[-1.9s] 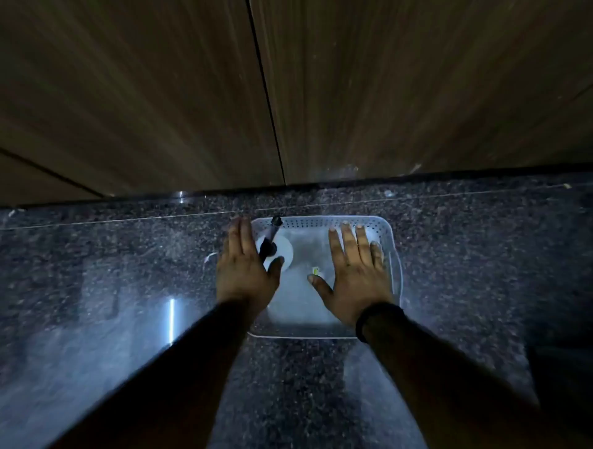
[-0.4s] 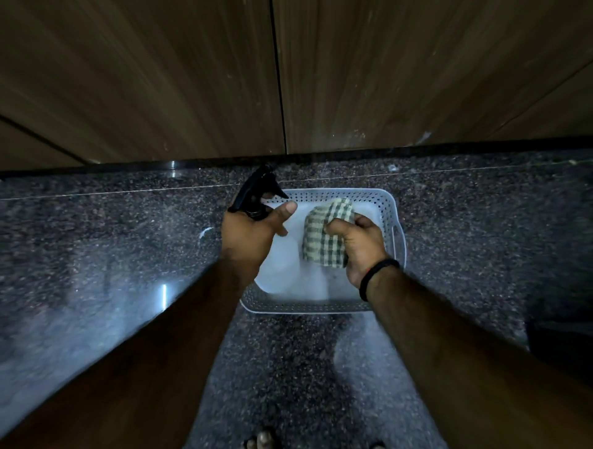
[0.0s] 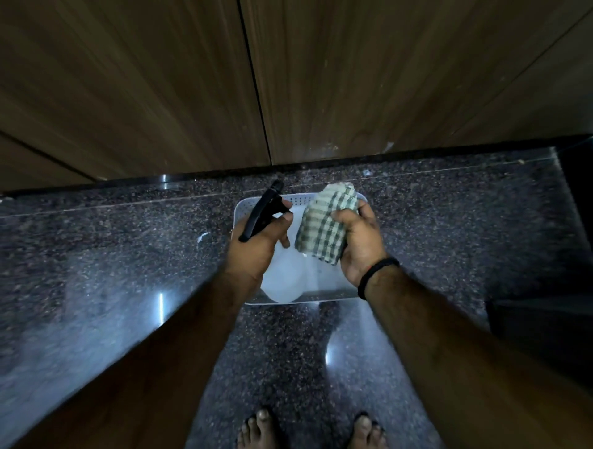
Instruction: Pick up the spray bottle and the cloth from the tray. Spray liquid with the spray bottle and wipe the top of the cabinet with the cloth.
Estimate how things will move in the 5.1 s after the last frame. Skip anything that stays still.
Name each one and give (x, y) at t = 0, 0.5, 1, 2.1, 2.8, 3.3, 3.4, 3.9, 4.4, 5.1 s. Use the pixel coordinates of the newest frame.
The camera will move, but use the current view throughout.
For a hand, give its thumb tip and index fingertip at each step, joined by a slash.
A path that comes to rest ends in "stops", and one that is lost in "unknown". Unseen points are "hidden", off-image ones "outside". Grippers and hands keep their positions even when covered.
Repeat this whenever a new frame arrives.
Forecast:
white spray bottle with black trigger: (277, 264) (375, 225) hidden hidden outside outside outside outside outside outside
green and white checked cloth: (326, 223) (472, 158) outside hidden outside outside outside outside outside outside
left hand: (288, 216)/(293, 207) (402, 136)/(395, 121) unknown
right hand: (331, 216)/(333, 200) (506, 149)/(467, 138) unknown

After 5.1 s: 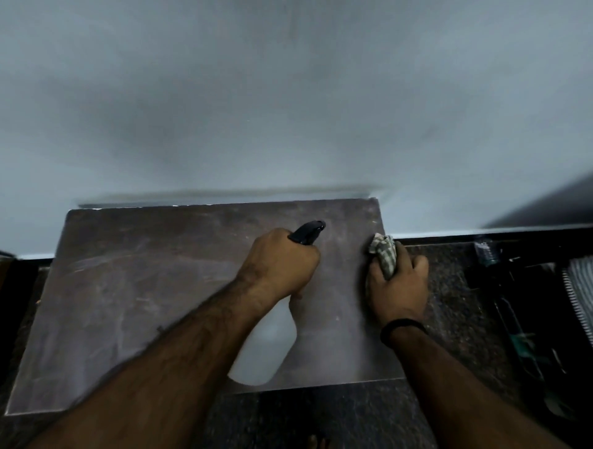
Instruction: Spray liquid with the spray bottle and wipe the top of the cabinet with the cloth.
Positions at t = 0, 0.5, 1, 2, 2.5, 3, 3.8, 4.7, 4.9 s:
white spray bottle with black trigger: (272, 326) (277, 325) (261, 324) (327, 416) (344, 398) (318, 346) (240, 337) (168, 362) (159, 366)
green and white checked cloth: (385, 254) (382, 248) (380, 247) (375, 249) (370, 251) (365, 230) (327, 238) (265, 258) (255, 253)
left hand: (312, 247)/(309, 249) (324, 250)/(301, 244) (317, 258)/(292, 246) (342, 339)/(329, 345) (351, 303)/(342, 322) (339, 262)/(330, 267) (288, 266)/(281, 259) (221, 278)/(213, 279) (214, 279)/(204, 282)
right hand: (373, 262)/(394, 243) (373, 254)/(389, 240) (372, 253)/(389, 238) (367, 257)/(385, 239) (363, 260)/(381, 240) (348, 231)/(375, 206) (316, 252)/(318, 224) (265, 257)/(283, 249) (265, 243)/(276, 240)

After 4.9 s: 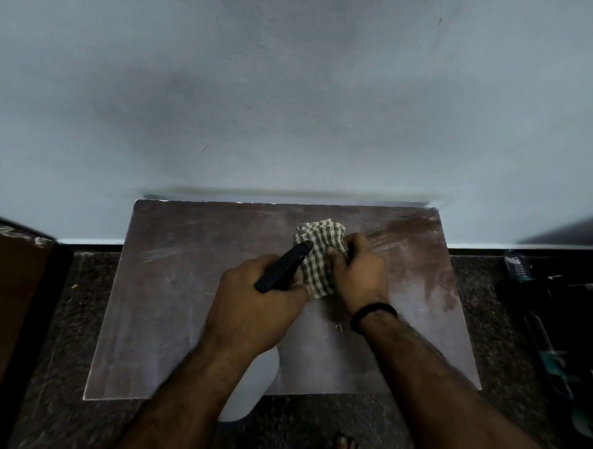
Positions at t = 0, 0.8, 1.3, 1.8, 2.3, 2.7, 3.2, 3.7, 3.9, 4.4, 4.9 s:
white spray bottle with black trigger: (258, 367) (292, 370) (329, 359) (310, 350) (298, 369) (281, 391) (272, 387) (210, 412) (172, 430) (95, 448) outside
green and white checked cloth: (321, 256) (374, 250) (402, 247) (419, 240) (418, 241) (417, 248) (415, 249) (401, 248) (374, 246) (308, 238) (229, 234)
left hand: (305, 282)/(296, 284) (330, 284)/(326, 283) (364, 280)/(360, 277) (343, 275)/(333, 275) (343, 285)/(328, 300) (315, 305)/(307, 319) (304, 304)/(296, 316) (252, 323)/(238, 336) (223, 335)/(208, 349) (149, 338)/(135, 354) (91, 345)/(80, 356)
right hand: (332, 246)/(341, 244) (415, 250)/(418, 240) (360, 259)/(363, 228) (381, 238)/(394, 212) (382, 239)/(394, 213) (377, 246)/(393, 222) (390, 245)/(398, 218) (372, 242)/(384, 219) (344, 241)/(355, 217) (277, 236)/(290, 210) (197, 236)/(207, 208)

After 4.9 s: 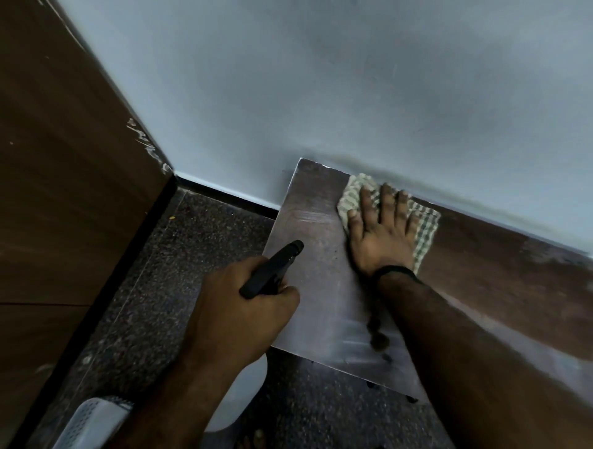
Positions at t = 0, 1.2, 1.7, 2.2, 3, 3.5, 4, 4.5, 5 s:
white spray bottle with black trigger: (246, 375) (500, 419) (512, 403) (360, 383) (221, 378) (322, 418) outside outside outside
green and white checked cloth: (387, 220) (567, 280) (584, 290) (479, 247) (316, 202) (356, 236) (513, 272) (577, 290) (579, 290)
left hand: (290, 287)/(280, 294) (532, 336)/(529, 337) (541, 326)/(535, 335) (400, 301)/(386, 307) (264, 280)/(249, 292) (365, 314)/(351, 323) (524, 356)/(512, 363) (589, 424)/(562, 419) (559, 445)/outside
right hand: (356, 212)/(368, 187) (535, 266)/(543, 242) (564, 275)/(579, 255) (448, 233)/(461, 211) (283, 203)/(290, 174) (327, 240)/(329, 208) (481, 268)/(487, 238) (554, 283)/(562, 256) (564, 289)/(567, 261)

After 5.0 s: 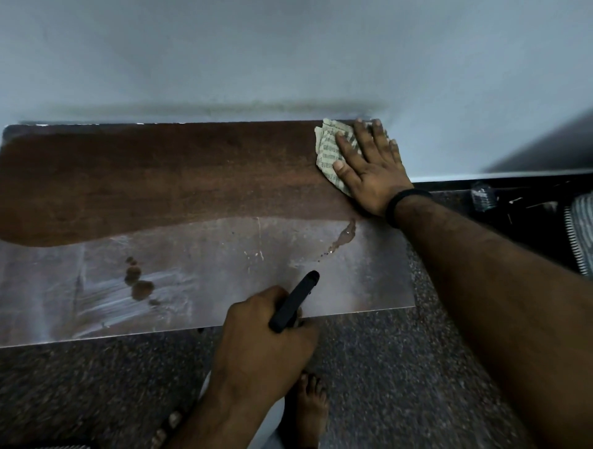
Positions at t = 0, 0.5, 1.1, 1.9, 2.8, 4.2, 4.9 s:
white spray bottle with black trigger: (269, 413) (240, 428) (209, 434) outside outside outside outside
green and white checked cloth: (355, 157) (358, 160) (358, 196) (315, 250) (376, 265) (337, 269) (163, 262)
left hand: (307, 314)/(293, 324) (282, 323)/(272, 339) (266, 331)/(252, 340) (242, 339)/(233, 347) (289, 361)/(278, 363) (173, 363)/(165, 367) outside
right hand: (338, 162)/(340, 132) (341, 164)/(344, 136) (344, 206)/(347, 173) (280, 257)/(288, 218) (343, 253)/(370, 226) (298, 267)/(319, 231) (112, 261)/(145, 222)

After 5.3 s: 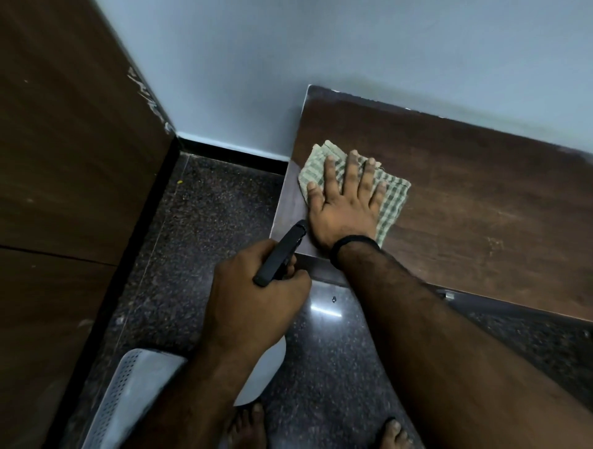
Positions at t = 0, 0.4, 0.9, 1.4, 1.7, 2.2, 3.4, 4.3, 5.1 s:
white spray bottle with black trigger: (267, 358) (273, 362) (351, 388) (440, 409) (369, 405) (286, 426) (307, 433) (533, 386) (579, 301)
green and white checked cloth: (353, 190) (312, 199) (357, 224) (506, 254) (509, 255) (441, 228) (344, 234) outside outside
left hand: (301, 266)/(295, 270) (302, 266)/(296, 268) (373, 290)/(366, 294) (454, 311)/(450, 322) (377, 307)/(375, 323) (300, 320)/(293, 339) (316, 324)/(311, 338) (544, 299)/(544, 307) outside/(587, 241)
right hand: (315, 184)/(332, 157) (277, 205)/(280, 171) (328, 241)/(322, 205) (474, 256)/(473, 222) (475, 253)/(478, 221) (404, 224)/(417, 196) (321, 262)/(306, 227) (569, 248)/(578, 225) (585, 193)/outside

